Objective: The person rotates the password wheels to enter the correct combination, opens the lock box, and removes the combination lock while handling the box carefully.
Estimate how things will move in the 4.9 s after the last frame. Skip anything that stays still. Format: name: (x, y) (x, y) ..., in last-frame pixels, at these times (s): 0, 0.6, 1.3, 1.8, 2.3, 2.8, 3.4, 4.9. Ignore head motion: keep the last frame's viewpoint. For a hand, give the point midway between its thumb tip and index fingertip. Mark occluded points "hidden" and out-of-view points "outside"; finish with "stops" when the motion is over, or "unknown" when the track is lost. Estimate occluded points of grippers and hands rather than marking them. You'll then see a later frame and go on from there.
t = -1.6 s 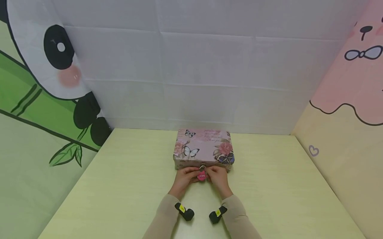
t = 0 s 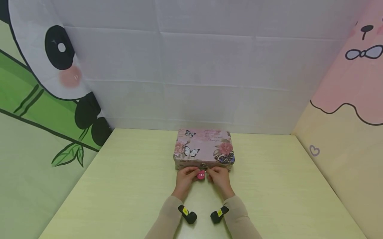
pink combination padlock: (201, 175) (203, 174) (211, 178) (218, 181) (225, 186) (235, 193) (243, 199) (248, 208)
left hand: (194, 169) (195, 170) (203, 174) (210, 177) (218, 182) (227, 188) (235, 195) (240, 204)
right hand: (202, 172) (203, 171) (210, 173) (217, 176) (224, 180) (233, 186) (241, 193) (245, 202)

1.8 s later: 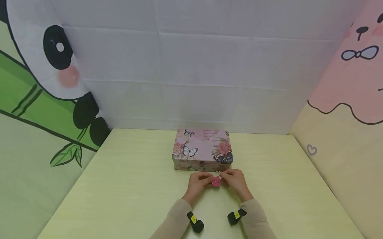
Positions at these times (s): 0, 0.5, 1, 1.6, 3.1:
pink combination padlock: (216, 181) (224, 185) (233, 192) (241, 198) (246, 207)
left hand: (209, 176) (216, 181) (225, 187) (233, 194) (238, 203)
right hand: (215, 175) (223, 179) (231, 186) (239, 192) (244, 201)

